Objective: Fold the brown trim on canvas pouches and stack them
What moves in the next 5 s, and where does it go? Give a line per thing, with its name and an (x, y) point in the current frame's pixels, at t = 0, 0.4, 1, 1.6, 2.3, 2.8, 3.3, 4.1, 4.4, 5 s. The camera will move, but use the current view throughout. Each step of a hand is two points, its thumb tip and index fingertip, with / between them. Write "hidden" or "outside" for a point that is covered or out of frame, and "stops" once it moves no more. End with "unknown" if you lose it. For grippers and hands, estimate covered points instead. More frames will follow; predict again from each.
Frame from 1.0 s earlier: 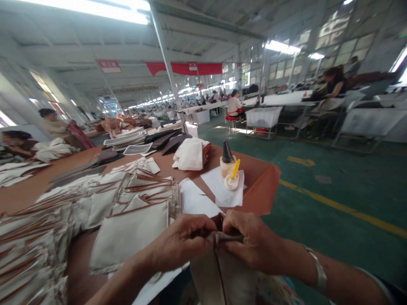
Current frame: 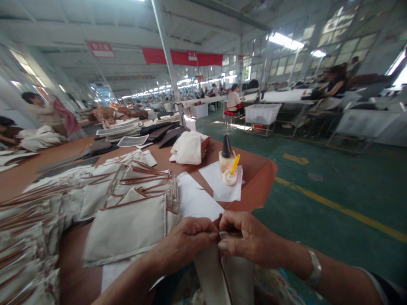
canvas pouch with brown trim: (224, 275) (223, 276) (225, 285) (232, 290) (238, 290) (224, 282) (225, 292) (224, 298) (220, 291) (249, 278)
left hand: (222, 236)/(217, 247) (220, 246)/(218, 252) (220, 252)/(220, 258) (228, 257)/(222, 271) (232, 255)/(218, 266) (224, 261)/(229, 265) (229, 274)/(232, 277) (231, 287)/(218, 279) (221, 256)/(213, 276) (233, 278)/(205, 281)
right hand: (219, 248)/(223, 240) (221, 243)/(222, 242) (232, 258)/(226, 262) (234, 257)/(242, 264) (228, 264)/(247, 264) (244, 247)/(235, 245) (238, 261)/(239, 270) (225, 259)/(238, 265) (225, 258)/(237, 261) (238, 227)/(230, 215)

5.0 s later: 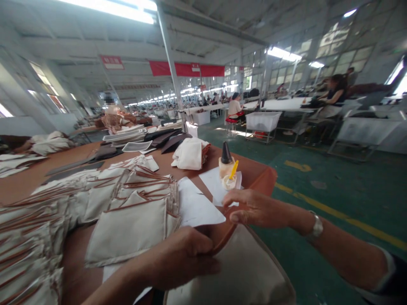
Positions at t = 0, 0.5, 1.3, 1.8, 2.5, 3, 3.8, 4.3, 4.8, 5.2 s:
canvas pouch with brown trim: (238, 271) (221, 265) (218, 282) (219, 284) (228, 286) (222, 290) (232, 297) (240, 259) (172, 160) (190, 154)
left hand: (224, 270)/(199, 273) (182, 266)/(188, 251) (221, 255)/(211, 252) (209, 256)/(213, 258) (213, 251)/(213, 260) (218, 250)/(218, 260) (228, 273)/(219, 277) (207, 219)/(206, 238) (97, 199)/(97, 196) (157, 204)/(156, 203)
right hand: (230, 225)/(225, 216) (235, 227)/(243, 229) (221, 247)/(221, 244) (220, 247)/(219, 254) (221, 249)/(222, 247) (236, 255)/(232, 264) (232, 265)/(246, 274) (223, 210)/(211, 200) (184, 145)/(186, 149) (188, 202)/(188, 202)

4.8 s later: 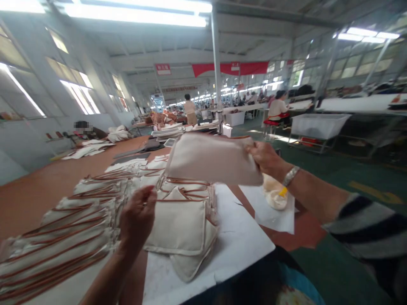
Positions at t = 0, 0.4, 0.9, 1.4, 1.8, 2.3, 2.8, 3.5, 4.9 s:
canvas pouch with brown trim: (213, 161) (230, 157) stops
canvas pouch with brown trim: (178, 226) (173, 226) (216, 285) outside outside outside outside outside outside
left hand: (155, 193)/(154, 188) (197, 205)/(195, 203) (222, 253)/(223, 248) (259, 280)/(273, 281) outside (299, 290)/(297, 303) (271, 260)/(270, 279) outside outside
right hand: (238, 149)/(238, 153) (231, 213)/(231, 212) (246, 245)/(226, 222) (299, 269)/(298, 272) outside (308, 299)/(305, 288) (304, 291)/(303, 291) outside outside

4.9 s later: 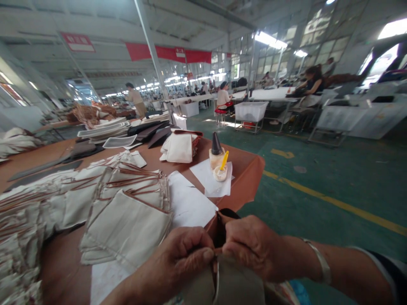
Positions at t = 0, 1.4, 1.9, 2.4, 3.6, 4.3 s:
canvas pouch with brown trim: (223, 281) (234, 262) (202, 284) (209, 254) (222, 265) (221, 269)
left hand: (218, 251)/(209, 268) (203, 274)/(195, 273) (214, 261)/(191, 267) (203, 249)/(202, 242) (214, 250)/(213, 259) (212, 245)/(207, 257)
right hand: (226, 250)/(245, 256) (236, 217)/(246, 226) (217, 299)/(205, 270) unknown

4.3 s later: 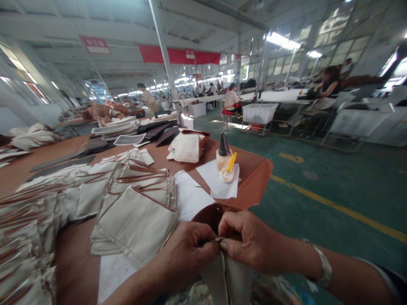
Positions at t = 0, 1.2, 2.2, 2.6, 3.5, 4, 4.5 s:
canvas pouch with brown trim: (226, 273) (229, 286) (158, 176) (184, 134) stops
canvas pouch with brown trim: (137, 222) (137, 222) (137, 222) (130, 223) (218, 288) (237, 280) (233, 261)
left hand: (220, 248)/(215, 259) (231, 262)/(216, 274) (37, 214)/(38, 206) (161, 214)/(163, 209) (195, 286)/(203, 270) (224, 251)/(224, 244) (227, 233)/(225, 244)
right hand: (222, 245)/(223, 244) (234, 271)/(244, 271) (176, 146)/(178, 148) (181, 200)/(183, 199) (234, 256)/(232, 254) (236, 237)/(235, 232) (234, 232)/(233, 228)

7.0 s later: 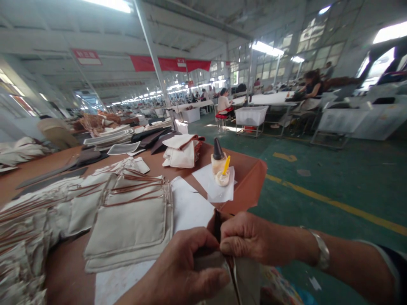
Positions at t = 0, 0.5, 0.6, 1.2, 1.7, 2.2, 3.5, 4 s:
canvas pouch with brown trim: (232, 280) (225, 280) (226, 281) (233, 270) (204, 293) (212, 264) (223, 276) (224, 275)
left hand: (227, 269)/(218, 263) (214, 255)/(214, 264) (213, 257)/(213, 264) (199, 274)/(190, 277) (213, 257)/(191, 266) (213, 256)/(208, 248) (212, 253)/(214, 259) (205, 236)/(210, 244)
right hand: (221, 247)/(237, 255) (225, 252)/(235, 261) (225, 253)/(235, 261) (242, 223)/(250, 233) outside/(207, 263) unknown

